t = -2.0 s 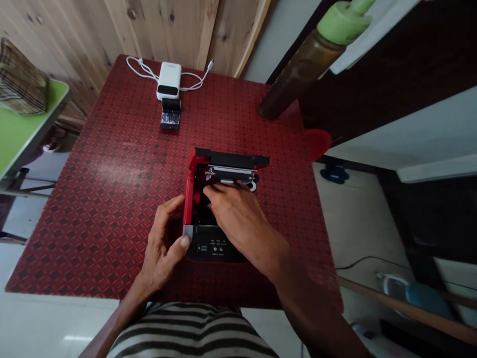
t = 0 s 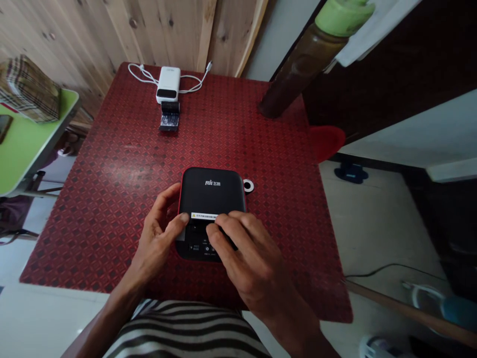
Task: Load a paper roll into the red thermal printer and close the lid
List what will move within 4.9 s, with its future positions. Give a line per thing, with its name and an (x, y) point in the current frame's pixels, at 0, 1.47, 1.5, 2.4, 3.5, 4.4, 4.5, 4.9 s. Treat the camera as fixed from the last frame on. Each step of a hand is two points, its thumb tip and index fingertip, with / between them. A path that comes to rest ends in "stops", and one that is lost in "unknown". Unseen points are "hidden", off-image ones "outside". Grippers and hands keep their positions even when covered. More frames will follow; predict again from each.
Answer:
black paper roll with white end: hidden hidden hidden (208, 209) (226, 216) (249, 220) stops
left hand: (191, 209)/(184, 186) (181, 226)/(179, 199) (181, 226)/(179, 200) (182, 225)/(180, 201) (176, 233)/(179, 200) (174, 229)/(177, 199) stops
right hand: (217, 229)/(206, 229) (241, 251)/(244, 240) (241, 254)/(246, 242) (236, 256)/(245, 228) (234, 218)/(224, 211) (249, 230)/(238, 208) (261, 225)/(246, 208) (243, 190)/(240, 179)

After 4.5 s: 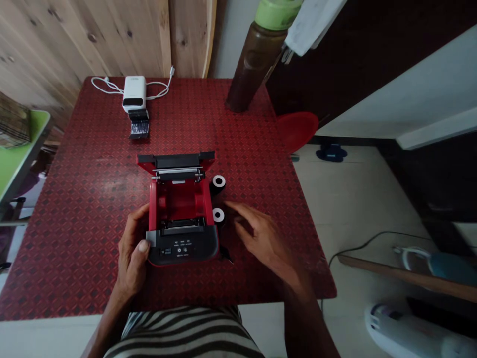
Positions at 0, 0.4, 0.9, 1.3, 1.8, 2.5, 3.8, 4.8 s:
red and black thermal printer with hinged lid: (181, 212) (181, 212) (183, 211) (180, 211) (179, 210) (171, 215) (178, 218) (179, 213)
black paper roll with white end: (218, 183) (218, 181) (194, 223) (172, 205) (173, 205) (174, 206) hidden hidden
left hand: (143, 237)/(150, 207) (144, 237)/(150, 205) (148, 237)/(152, 207) (148, 237)/(153, 207) (147, 236)/(153, 208) (133, 153)/(156, 168) (154, 227)/(153, 199) (155, 225)/(153, 198)
right hand: (236, 218)/(220, 204) (216, 187)/(212, 177) (209, 217)/(194, 204) (186, 205)/(175, 203) (187, 203)/(164, 199) (185, 222)/(180, 231) (191, 251)/(188, 233) (190, 248)/(223, 216)

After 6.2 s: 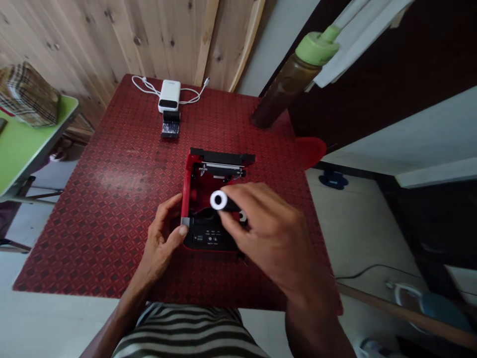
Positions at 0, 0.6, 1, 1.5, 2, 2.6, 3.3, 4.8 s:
black paper roll with white end: (243, 217) (243, 217) (243, 217) (277, 223) (202, 196) (209, 199) stops
black paper roll with white end: (224, 200) (244, 187) stops
left hand: (186, 222)/(183, 196) (185, 221)/(182, 195) (184, 221)/(182, 195) (187, 222)/(183, 196) (186, 223)/(183, 198) (185, 219)/(184, 197) (197, 185)/(192, 175) (188, 216)/(184, 194)
right hand: (231, 201)/(221, 197) (237, 191)/(239, 185) (252, 219)/(249, 206) (264, 227)/(260, 212) (215, 199)/(203, 202) (217, 208)/(191, 211) (228, 230)/(217, 232) (225, 251)/(241, 224)

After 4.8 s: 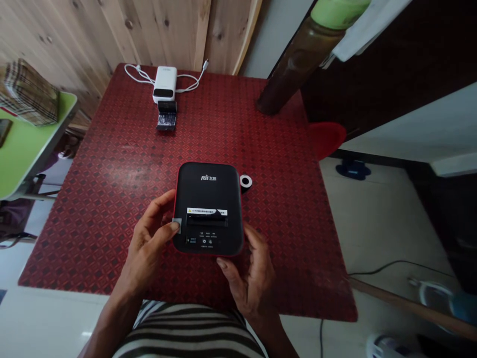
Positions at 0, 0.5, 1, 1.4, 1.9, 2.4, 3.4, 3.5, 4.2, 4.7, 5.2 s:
black paper roll with white end: (202, 198) (202, 198) (202, 198) (200, 197) (195, 197) (263, 225) (249, 219) stops
black paper roll with white end: (245, 182) (245, 182) (245, 182) (245, 182) (245, 182) (245, 182) (253, 184) (252, 181) (206, 203) (201, 198) (202, 200)
left hand: (179, 217)/(176, 192) (181, 217)/(177, 192) (179, 220)/(178, 193) (180, 241)/(175, 195) (187, 238)/(176, 195) (188, 236)/(176, 193) (190, 239)/(178, 192) (190, 240)/(177, 192) (189, 240)/(177, 194) (190, 240)/(176, 195) (174, 215)/(169, 175)
right hand: (221, 253)/(238, 224) (221, 249)/(238, 222) (246, 237)/(243, 218) (204, 196)/(193, 198) (205, 198)/(196, 201) (260, 228)/(259, 215) (250, 193)/(250, 177) (246, 187)/(245, 177) (224, 208)/(210, 205) (204, 191)/(199, 195) (212, 214)/(190, 216)

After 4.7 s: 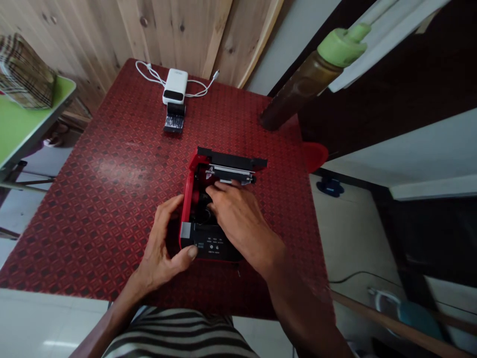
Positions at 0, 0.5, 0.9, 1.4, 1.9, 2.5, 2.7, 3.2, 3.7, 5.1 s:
black paper roll with white end: (207, 203) (218, 206) (218, 206) (218, 206) (218, 206) (218, 206) (218, 206) (218, 206) (218, 206) (205, 197)
left hand: (198, 244)/(185, 198) (189, 219)/(182, 178) (201, 152)/(203, 166) (198, 211)/(188, 184) (198, 210)/(189, 186) (190, 223)/(186, 197) (188, 221)/(185, 195) (188, 217)/(183, 193) (188, 221)/(185, 193) (191, 222)/(185, 196)
right hand: (210, 196)/(203, 200) (222, 220)/(200, 220) (226, 228)/(209, 229) (223, 237)/(214, 235) (217, 244)/(215, 230) (215, 254)/(258, 219) (213, 252)/(263, 218) (212, 250)/(263, 215) (238, 215)/(226, 199) (215, 192)/(199, 188)

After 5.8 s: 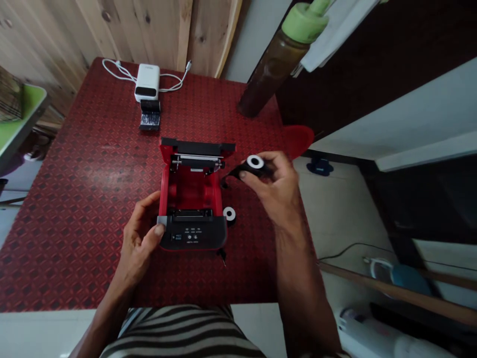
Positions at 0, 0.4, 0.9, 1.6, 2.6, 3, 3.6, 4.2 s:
black paper roll with white end: (229, 215) (229, 215) (229, 215) (269, 215) (189, 192) (189, 197) stops
black paper roll with white end: (254, 165) (225, 180) stops
left hand: (163, 220)/(162, 193) (164, 219)/(162, 193) (163, 220)/(162, 193) (165, 219)/(163, 193) (165, 219)/(164, 195) (165, 219)/(164, 194) (162, 218)/(162, 193) (173, 156)/(172, 160)
right hand: (240, 172)/(252, 161) (218, 187)/(220, 177) (239, 204)/(235, 191) (253, 223)/(247, 205) (198, 197)/(183, 195) (195, 189)/(184, 198) (191, 203)/(184, 218) (206, 228)/(197, 225)

